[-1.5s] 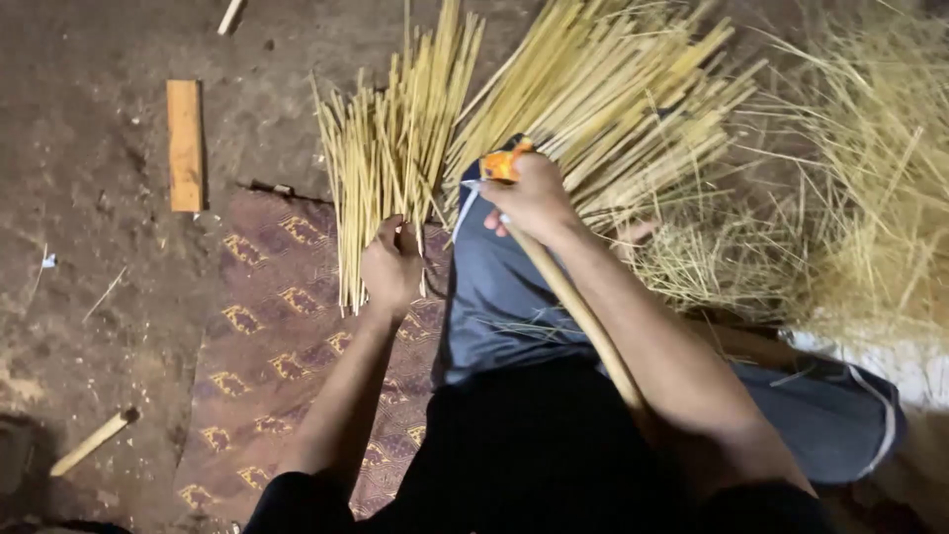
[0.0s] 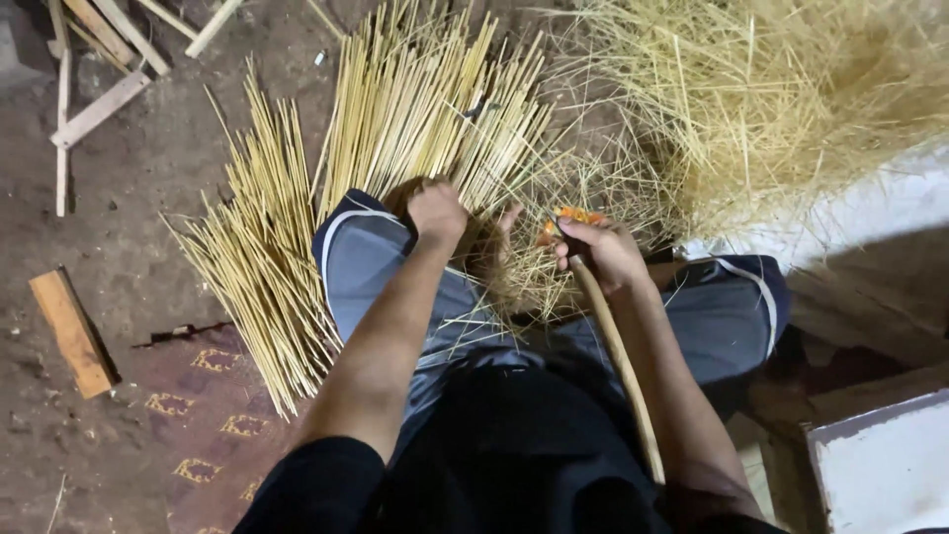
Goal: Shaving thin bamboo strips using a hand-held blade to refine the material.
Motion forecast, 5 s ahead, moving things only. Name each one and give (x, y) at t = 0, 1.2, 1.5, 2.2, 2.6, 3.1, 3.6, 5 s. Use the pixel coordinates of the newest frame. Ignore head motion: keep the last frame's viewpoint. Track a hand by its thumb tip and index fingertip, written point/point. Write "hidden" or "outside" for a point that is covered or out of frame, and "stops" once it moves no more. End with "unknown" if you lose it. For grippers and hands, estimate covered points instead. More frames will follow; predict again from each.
knife with long curved wooden handle: (615, 349) (621, 348) (625, 350) (755, 348) (752, 381) (686, 403) (665, 411) (764, 392)
thin bamboo strip: hidden (476, 104) (478, 55) (650, 216) (636, 244) (689, 214) (694, 212) (632, 244)
left hand: (448, 202)/(445, 200) (459, 161)/(460, 165) (453, 109)/(452, 104) (543, 263)/(555, 248) (521, 299)/(531, 288) (535, 303)/(549, 293) (540, 308)/(557, 307) (516, 318)/(537, 318)
right hand: (558, 216)/(562, 224) (576, 217)/(581, 232) (586, 219)/(589, 231) (760, 176)/(776, 204) (722, 226)/(722, 223) (626, 275)/(610, 269) (613, 281)/(594, 270) (764, 232)/(749, 257)

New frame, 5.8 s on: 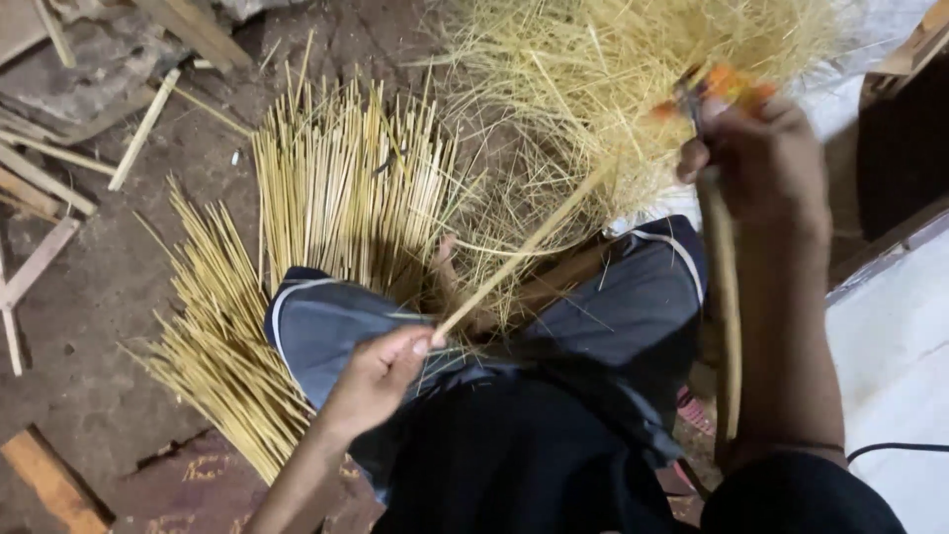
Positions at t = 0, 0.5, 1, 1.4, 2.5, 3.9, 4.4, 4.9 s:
knife with long curved wooden handle: (724, 267) (702, 268) (622, 318) (630, 307) (660, 304) (658, 307) (700, 288) (661, 290)
thin bamboo strip: (526, 249) (505, 229) (548, 222) (550, 219) (318, 206) (531, 224) (503, 235) (523, 223)
left hand: (429, 345)/(448, 340) (421, 329)/(435, 312) (439, 322)/(455, 305) (442, 316)/(456, 296) (385, 282)/(388, 276) (439, 304)/(446, 296) (422, 302)/(429, 292) (426, 300)/(431, 295)
right hand: (687, 140)/(691, 131) (675, 118)/(678, 127) (562, 213)/(568, 201) (574, 205)/(567, 197) (629, 156)/(633, 187) (635, 191)/(629, 183) (680, 159)/(683, 138) (610, 173)/(628, 171)

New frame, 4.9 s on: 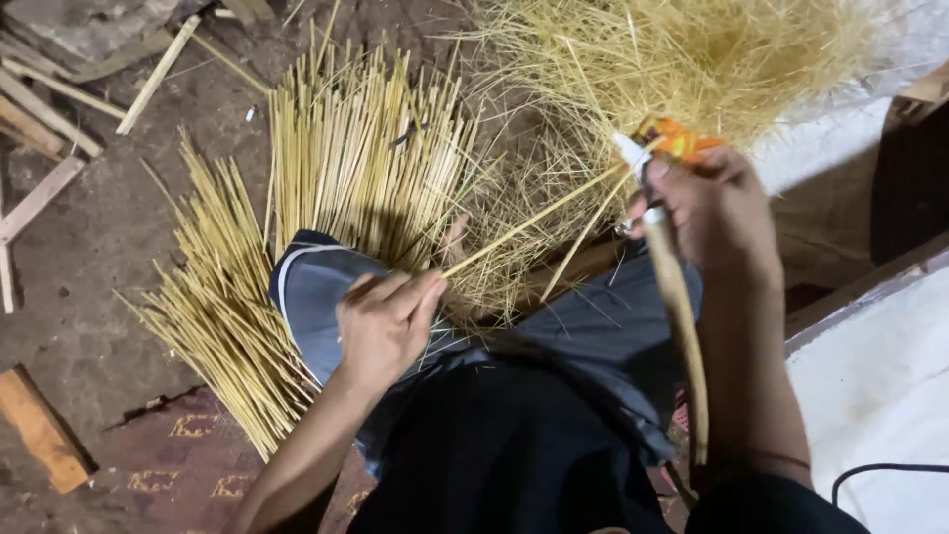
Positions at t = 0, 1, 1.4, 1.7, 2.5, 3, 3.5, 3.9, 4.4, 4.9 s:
knife with long curved wooden handle: (676, 294) (691, 300) (605, 348) (605, 355) (626, 338) (603, 356) (673, 314) (638, 332) (619, 347) (616, 346)
thin bamboo strip: (541, 215) (530, 225) (569, 207) (580, 205) (576, 206) (315, 226) (561, 220) (583, 213) (607, 196) (559, 224)
left hand: (437, 285)/(443, 280) (421, 283)/(424, 275) (467, 289)/(475, 288) (468, 288)/(473, 287) (451, 282)/(464, 272) (423, 220)/(417, 208) (444, 285)/(453, 272) (461, 295)/(469, 282) (465, 289)/(474, 279) (478, 293)/(487, 281)
right hand: (636, 172)/(654, 171) (687, 164)/(684, 174) (540, 251)/(532, 237) (538, 256)/(525, 234) (562, 220)/(558, 214) (558, 236)/(560, 245) (628, 182)/(623, 182) (581, 234)/(573, 219) (557, 238)/(549, 224) (562, 243)/(551, 227)

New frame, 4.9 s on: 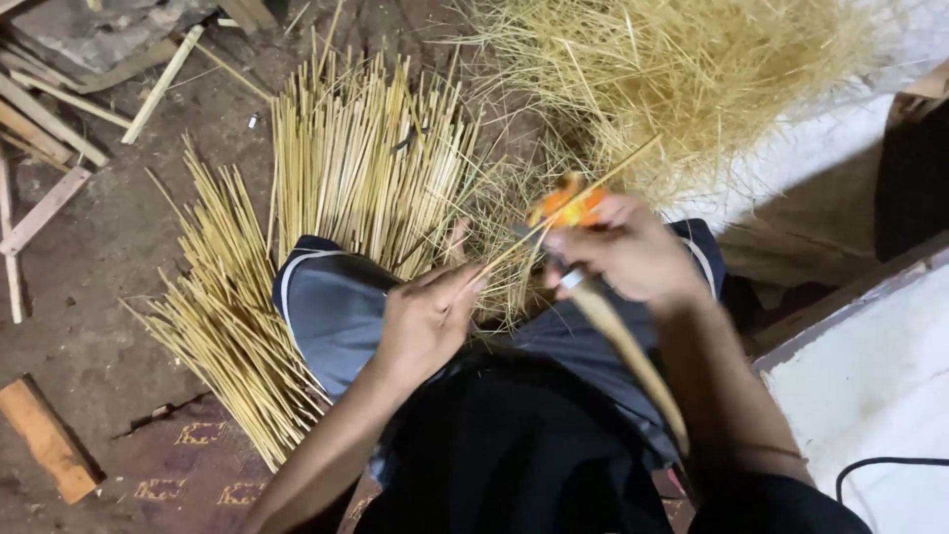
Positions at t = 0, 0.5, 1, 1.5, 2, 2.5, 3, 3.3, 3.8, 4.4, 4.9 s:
knife with long curved wooden handle: (618, 334) (635, 332) (662, 314) (703, 291) (604, 345) (667, 298) (610, 354) (607, 357) (646, 328) (658, 317) (634, 325)
thin bamboo strip: (560, 212) (559, 222) (557, 217) (543, 222) (379, 248) (568, 205) (613, 183) (607, 202) (576, 221) (575, 208) (580, 210)
left hand: (479, 283)/(488, 270) (475, 295)/(485, 288) (456, 295)/(463, 290) (423, 304)/(438, 292) (481, 226)/(482, 205) (463, 282)/(470, 277) (492, 286)/(503, 292) (497, 283)/(506, 282) (467, 286)/(482, 279) (461, 282)/(468, 271) (456, 277)/(468, 270)
right hand: (563, 231)/(552, 215) (572, 229)/(564, 220) (603, 190)/(601, 193) (681, 152)/(676, 150) (558, 225)/(550, 231) (623, 170)/(621, 173) (546, 263)/(532, 247) (542, 269)/(529, 255) (624, 219)/(618, 211) (613, 184)/(623, 201) (576, 222)/(567, 212)

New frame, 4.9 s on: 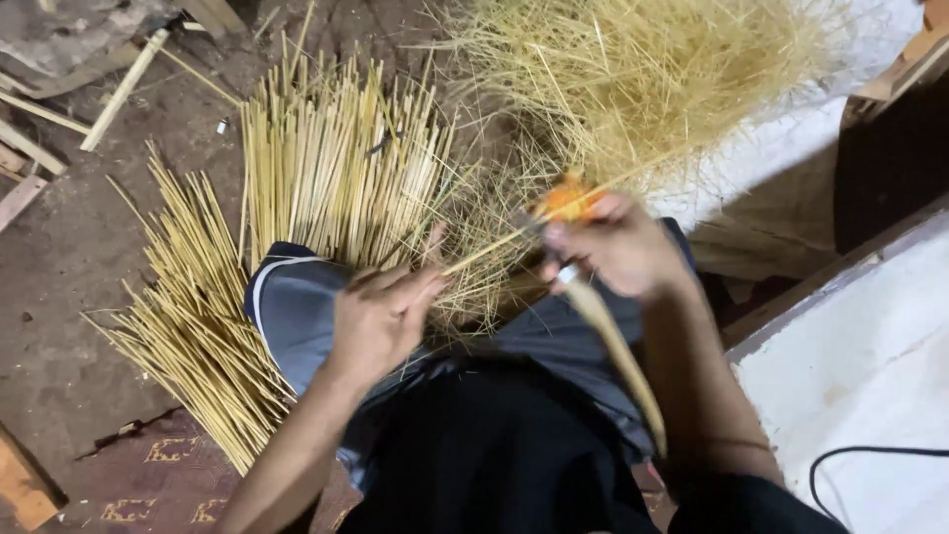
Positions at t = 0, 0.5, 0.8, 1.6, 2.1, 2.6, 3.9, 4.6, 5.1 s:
knife with long curved wooden handle: (608, 326) (725, 248) (476, 330) (371, 332) (550, 305) (583, 337) (598, 336) (576, 345) (604, 317)
thin bamboo strip: (552, 217) (426, 195) (250, 206) hidden hidden hidden hidden hidden hidden
thin bamboo strip: hidden hidden hidden hidden hidden hidden (551, 204) (536, 179) (554, 205)
left hand: (433, 285)/(444, 279) (329, 308)/(330, 293) (287, 334)/(295, 324) (254, 403)/(239, 407) (397, 232)/(398, 225) (426, 250)/(421, 254) (452, 296)/(466, 287) (449, 279)/(465, 281) (459, 293)/(472, 296)
right hand: (549, 228)/(540, 218) (735, 117)/(724, 100) (380, 256)/(389, 249) (236, 314)/(250, 310) (486, 210)/(489, 219) (533, 230)/(526, 238) (551, 244)/(545, 233) (522, 254)/(516, 247) (557, 225)/(544, 210)

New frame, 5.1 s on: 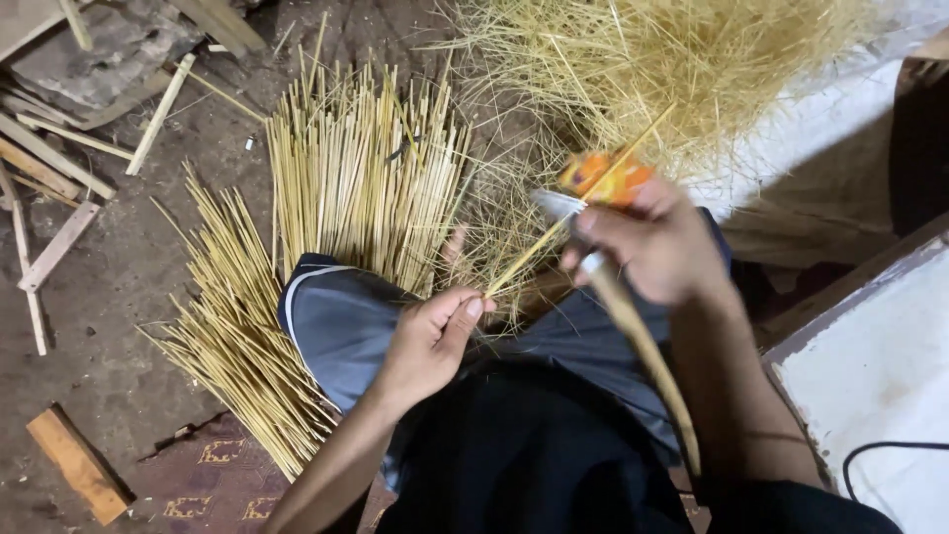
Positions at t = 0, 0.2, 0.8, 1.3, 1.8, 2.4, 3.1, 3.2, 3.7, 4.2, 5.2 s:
knife with long curved wooden handle: (633, 326) (614, 354) (709, 276) (703, 275) (606, 346) (585, 376) (609, 345) (661, 308) (610, 355) (611, 364) (587, 351)
thin bamboo strip: (574, 208) (577, 206) (531, 238) (477, 221) (430, 273) (577, 229) (552, 225) (538, 241) (570, 224) (564, 236) (572, 208)
left hand: (477, 305)/(492, 306) (482, 303)/(502, 315) (438, 316)/(451, 314) (418, 303)/(427, 292) (512, 255)/(510, 245) (473, 297)/(483, 295) (453, 299)/(470, 287) (439, 307)/(453, 295) (469, 303)/(481, 298) (474, 315)/(484, 314) (465, 290)/(479, 276)
right hand: (577, 229)/(563, 213) (548, 267)/(529, 252) (680, 163)/(675, 173) (687, 148)/(689, 155) (557, 235)/(557, 243) (526, 276)/(523, 266) (554, 241)/(545, 230) (619, 181)/(615, 189) (553, 257)/(538, 246) (545, 275)/(527, 263) (523, 262)/(521, 251)

